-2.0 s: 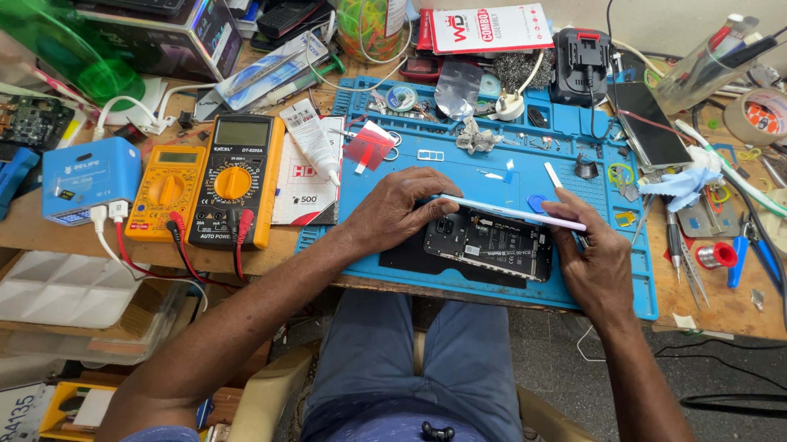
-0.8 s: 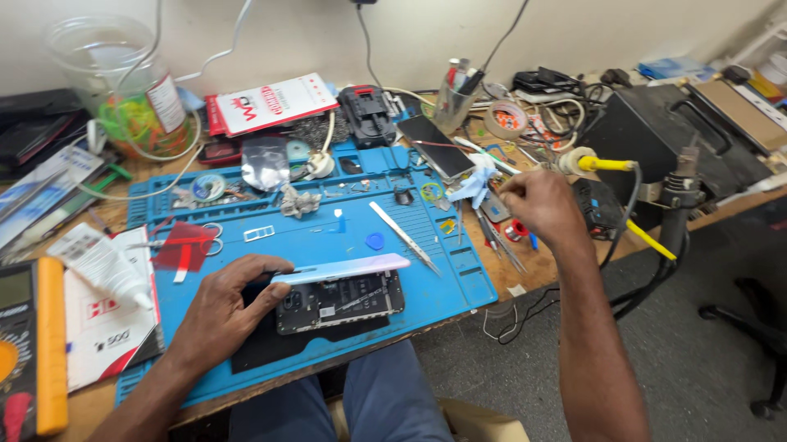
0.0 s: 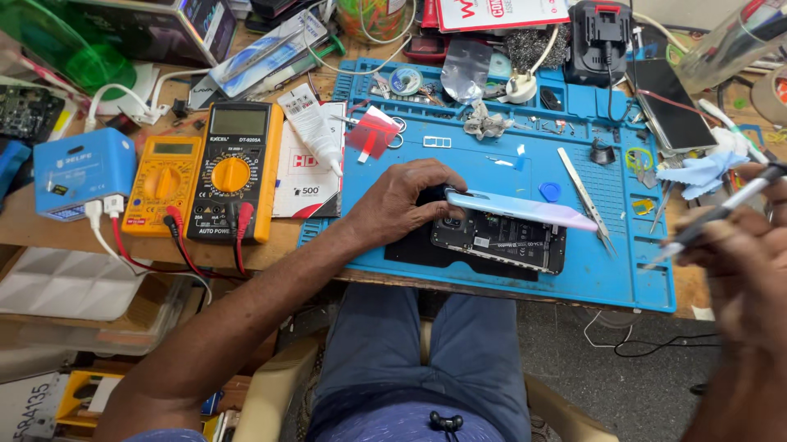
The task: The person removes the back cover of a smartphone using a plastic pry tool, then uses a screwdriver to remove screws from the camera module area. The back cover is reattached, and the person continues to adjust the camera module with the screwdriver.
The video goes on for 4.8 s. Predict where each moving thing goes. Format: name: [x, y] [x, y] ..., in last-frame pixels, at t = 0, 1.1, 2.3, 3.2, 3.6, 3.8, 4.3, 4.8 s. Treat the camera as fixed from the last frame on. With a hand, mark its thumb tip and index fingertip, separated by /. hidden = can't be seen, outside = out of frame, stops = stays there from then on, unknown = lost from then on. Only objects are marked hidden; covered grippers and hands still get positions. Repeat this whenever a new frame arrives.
blue-pink phone back cover: [521, 210] [507, 214] [507, 215] [500, 227] [501, 232] stops
black precision screwdriver: [719, 212] [501, 231] [494, 226] [489, 237] [485, 239] [485, 234] [489, 222] [492, 235]
left hand: [459, 216]/[462, 188] [441, 211]/[455, 190] [443, 211]/[455, 191] [436, 233]/[462, 193] [462, 257]/[477, 232] [473, 258]/[477, 230] [481, 252]/[494, 198] [444, 256]/[470, 203]
right hand: [711, 227]/[746, 194] [485, 252]/[519, 206] [488, 239]/[491, 196] [495, 244]/[498, 207] [489, 245]/[490, 209] [484, 246]/[490, 206] [487, 243]/[494, 195] [489, 253]/[500, 203]

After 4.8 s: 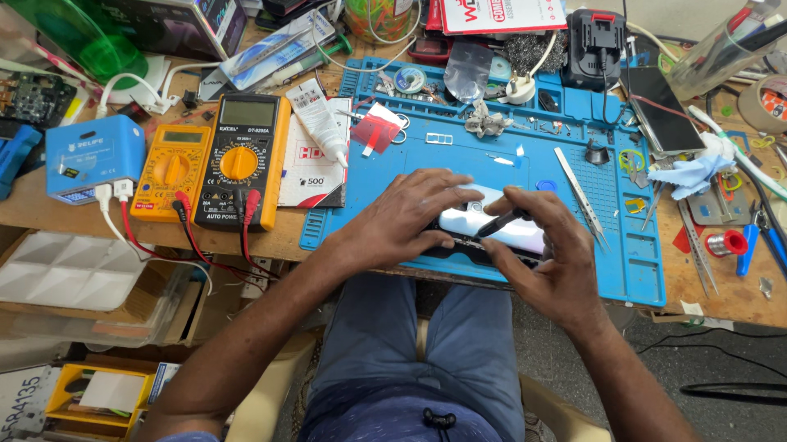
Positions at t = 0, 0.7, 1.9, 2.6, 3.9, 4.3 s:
black precision screwdriver: [499, 222] [523, 220] [541, 214] [489, 225] [465, 210] [477, 202]
left hand: [450, 246]/[477, 194] [453, 245]/[459, 231] [448, 245]/[482, 176] [445, 224]/[481, 175] [451, 228]/[475, 185] [464, 231]/[482, 168]
right hand: [495, 241]/[508, 190] [510, 235]/[557, 177] [523, 230]/[600, 177] [471, 241]/[504, 191] [465, 225]/[465, 177] [466, 223]/[478, 169]

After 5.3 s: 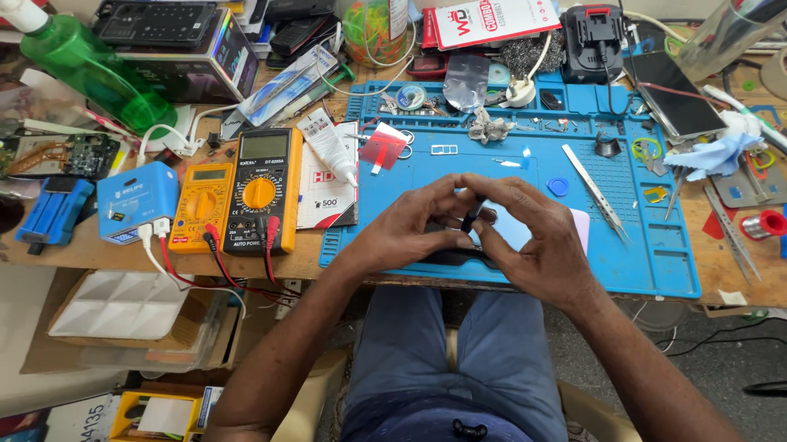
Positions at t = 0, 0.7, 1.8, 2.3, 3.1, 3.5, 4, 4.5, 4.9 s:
black precision screwdriver: [472, 214] [479, 216] [516, 205] [607, 183] [462, 210] [444, 214] [452, 208] stops
left hand: [470, 242]/[478, 188] [450, 233]/[466, 186] [461, 240]/[466, 228] [484, 178]/[499, 175] [435, 254]/[445, 187] [435, 251]/[443, 188] [452, 230]/[455, 180] [456, 234]/[456, 176] [456, 235]/[461, 178]
right hand: [473, 230]/[468, 176] [474, 236]/[479, 180] [509, 222]/[564, 149] [582, 196]/[683, 142] [455, 232]/[467, 172] [440, 236]/[437, 181] [447, 222]/[439, 175] [446, 225]/[443, 178] [451, 223]/[447, 173]

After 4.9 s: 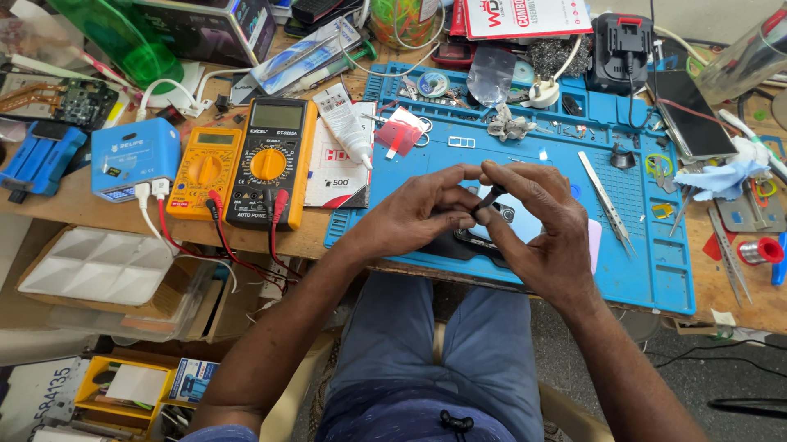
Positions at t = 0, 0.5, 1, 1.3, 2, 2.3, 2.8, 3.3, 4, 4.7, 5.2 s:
black precision screwdriver: [487, 200] [487, 200] [534, 187] [619, 174] [497, 190] [498, 191] [482, 186] [483, 191] hidden hidden hidden
left hand: [483, 229]/[495, 172] [469, 230]/[476, 185] [474, 217]/[470, 210] [499, 181]/[503, 179] [453, 244]/[474, 167] [457, 244]/[475, 167] [466, 207]/[482, 160] [482, 219]/[487, 162] [439, 215]/[450, 168] unknown
right hand: [482, 217]/[490, 164] [477, 223]/[497, 164] [522, 203]/[579, 145] [596, 183]/[688, 138] [484, 207]/[513, 151] [477, 209]/[502, 157] [473, 208]/[472, 152] [478, 199]/[480, 145] [483, 213]/[497, 168] [503, 223]/[521, 184] [490, 223]/[517, 178]

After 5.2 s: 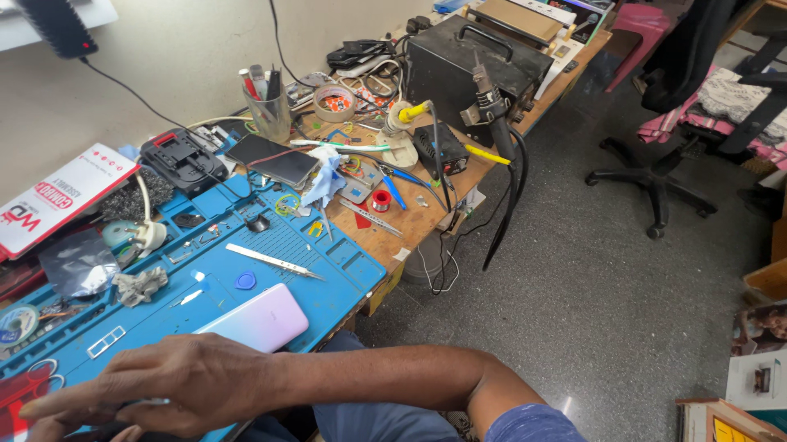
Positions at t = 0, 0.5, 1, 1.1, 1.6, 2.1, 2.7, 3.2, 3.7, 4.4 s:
black precision screwdriver: hidden hidden [116, 383] [109, 389] [112, 381] [172, 291] [150, 333] [109, 369] [93, 384] [106, 369]
left hand: [168, 410]/[144, 374] [169, 413]/[148, 376] [173, 415]/[139, 376] [165, 424]/[124, 386] [150, 439]/[118, 411] [144, 373]/[140, 371] [155, 396]/[118, 343] [178, 434]/[104, 368] [172, 430]/[99, 368] [150, 380]/[108, 339]
right hand: [125, 430]/[67, 402] [125, 434]/[58, 396] [145, 393]/[81, 365] [129, 402]/[69, 374] [132, 391]/[70, 337] [175, 309]/[166, 238] [161, 338]/[133, 281] [122, 380]/[70, 337] [115, 399]/[44, 366] [103, 384]/[39, 354]

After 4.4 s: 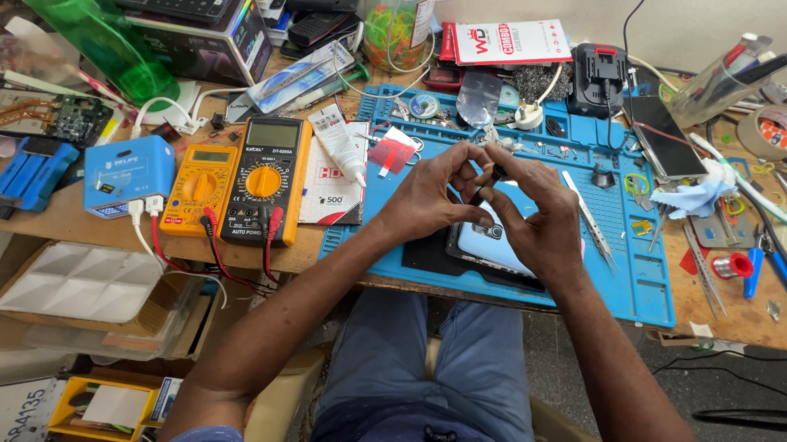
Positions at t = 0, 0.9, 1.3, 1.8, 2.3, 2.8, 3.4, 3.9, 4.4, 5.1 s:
black precision screwdriver: [482, 187] [487, 188] [489, 192] [514, 179] [586, 162] [514, 181] [492, 184] [491, 182] [484, 163] [483, 171]
left hand: [482, 217]/[487, 166] [475, 214]/[484, 167] [463, 204]/[479, 164] [460, 193]/[470, 184] [493, 188]/[500, 186] [454, 248]/[472, 174] [453, 264]/[465, 176] [453, 264]/[463, 178] [471, 196]/[482, 145] [468, 198]/[479, 147]
right hand: [479, 196]/[491, 145] [475, 208]/[490, 150] [476, 213]/[500, 148] [497, 198]/[557, 126] [557, 173]/[656, 126] [501, 192]/[549, 135] [478, 197]/[507, 145] [466, 198]/[495, 148] [473, 186]/[481, 125] [481, 185]/[489, 138]

